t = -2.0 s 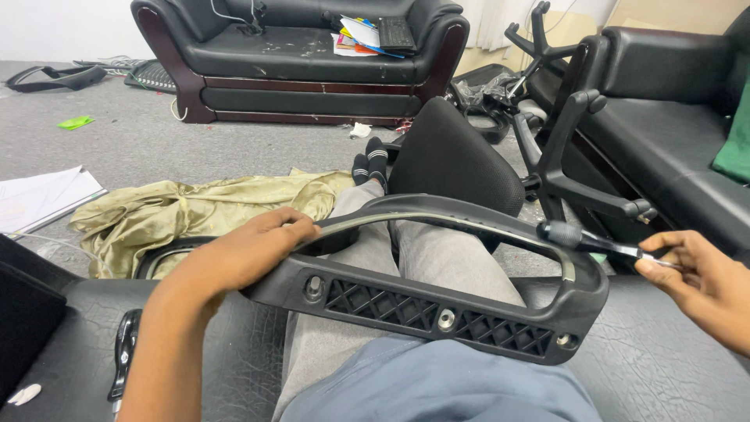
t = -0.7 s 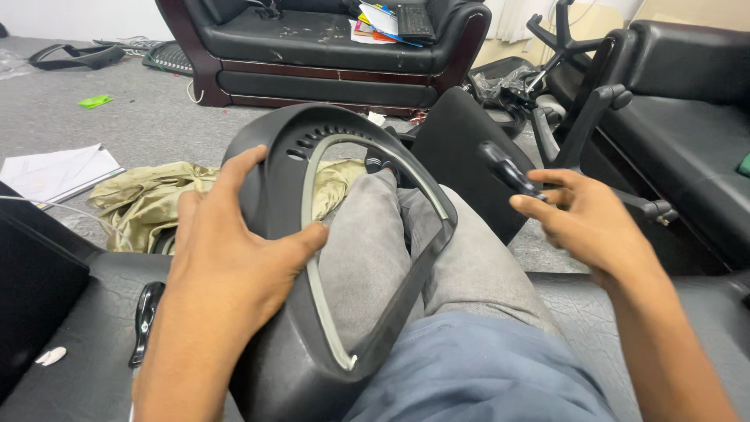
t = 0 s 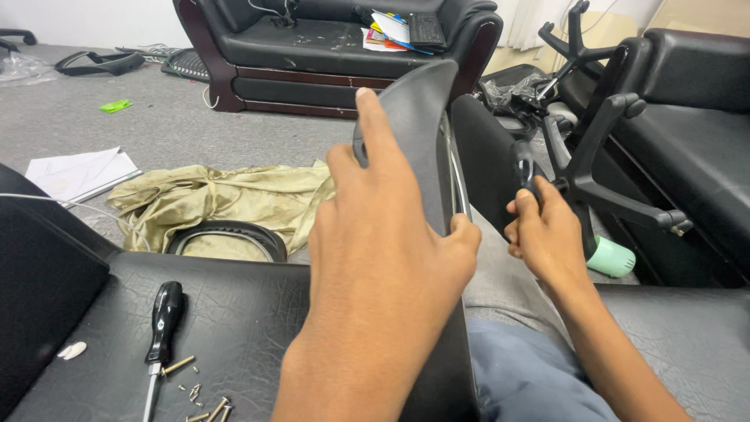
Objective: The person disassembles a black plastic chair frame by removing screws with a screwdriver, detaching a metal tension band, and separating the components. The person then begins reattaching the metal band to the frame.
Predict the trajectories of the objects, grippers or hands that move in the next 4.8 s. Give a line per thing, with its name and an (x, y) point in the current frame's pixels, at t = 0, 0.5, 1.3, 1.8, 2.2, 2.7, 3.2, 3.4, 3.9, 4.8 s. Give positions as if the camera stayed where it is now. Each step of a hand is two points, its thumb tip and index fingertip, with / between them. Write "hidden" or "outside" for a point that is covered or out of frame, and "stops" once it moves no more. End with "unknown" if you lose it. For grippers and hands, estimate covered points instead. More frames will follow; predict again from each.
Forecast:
black plastic chair armrest frame: (428, 199) (439, 196) (439, 203) (426, 201) (401, 177) (429, 267) (419, 276) (419, 276) (444, 212) (428, 208)
screwdriver with black ribbed handle: (525, 178) (525, 191) (553, 146) (495, 133) (539, 181) (665, 244) (604, 207) (560, 207) (398, 261) (358, 257)
left hand: (456, 225)/(348, 104) (470, 216)/(370, 84) (466, 227)/(368, 93) (456, 228)/(351, 110) (438, 203)/(378, 52) (380, 287)/(402, 242) (374, 212)/(362, 201) (245, 231)/(239, 221) (208, 369)/(213, 355) (195, 382)/(185, 382)
right hand: (519, 199)/(535, 179) (507, 208)/(507, 210) (535, 162)/(524, 159) (483, 147)/(480, 164) (526, 193)/(521, 210) (638, 233)/(618, 254) (581, 207)/(568, 224) (536, 214)/(532, 234) (385, 287)/(391, 270) (346, 280)/(358, 265)

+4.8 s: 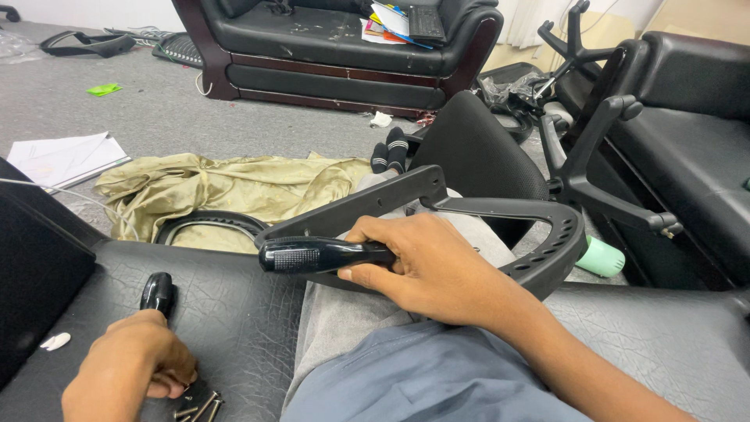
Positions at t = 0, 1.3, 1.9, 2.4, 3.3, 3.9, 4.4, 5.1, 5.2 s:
black plastic chair armrest frame: (428, 205) (419, 273) stops
screwdriver with black ribbed handle: (357, 253) (612, 140) (688, 137) (687, 149) (634, 158) (531, 170) (533, 190) (521, 203) (519, 204)
small silver screw: hidden hidden hidden hidden (249, 250) (347, 219) (454, 186) (455, 193) (455, 193)
left hand: (187, 377)/(177, 377) (182, 371)/(166, 380) (177, 372)/(161, 367) (185, 380)/(167, 385) (267, 226)/(275, 216) (431, 172)/(441, 174) (448, 181)/(449, 203) (306, 236)/(319, 272) (305, 232)/(316, 265)
right hand: (345, 277)/(357, 261) (572, 146)/(571, 142) (656, 138)/(646, 148) (652, 148)/(638, 161) (595, 159)/(580, 158) (469, 189)/(477, 166) (459, 195)/(459, 178) (465, 206)/(470, 197) (465, 208)/(470, 199)

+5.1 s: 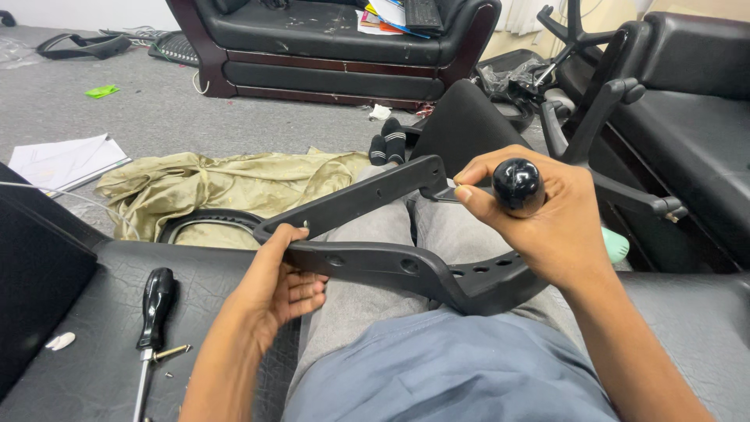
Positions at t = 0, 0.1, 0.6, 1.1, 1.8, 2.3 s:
black plastic chair armrest frame: (412, 265) (413, 265) (422, 269) (428, 268) stops
screwdriver with black ribbed handle: (518, 191) (516, 193) (514, 199) (440, 187) (465, 225) (461, 214)
small silver screw: (451, 183) (452, 183) (461, 189) (379, 192) (407, 219) (408, 221)
left hand: (304, 231)/(319, 267) (302, 227)/(315, 259) (332, 222)/(338, 214) (374, 209)/(381, 191) (375, 210)/(378, 177) (379, 213)/(383, 179)
right hand: (462, 196)/(467, 187) (462, 197)/(467, 189) (465, 210)/(473, 203) (392, 204)/(397, 190) (416, 237)/(416, 217) (416, 235)/(421, 228)

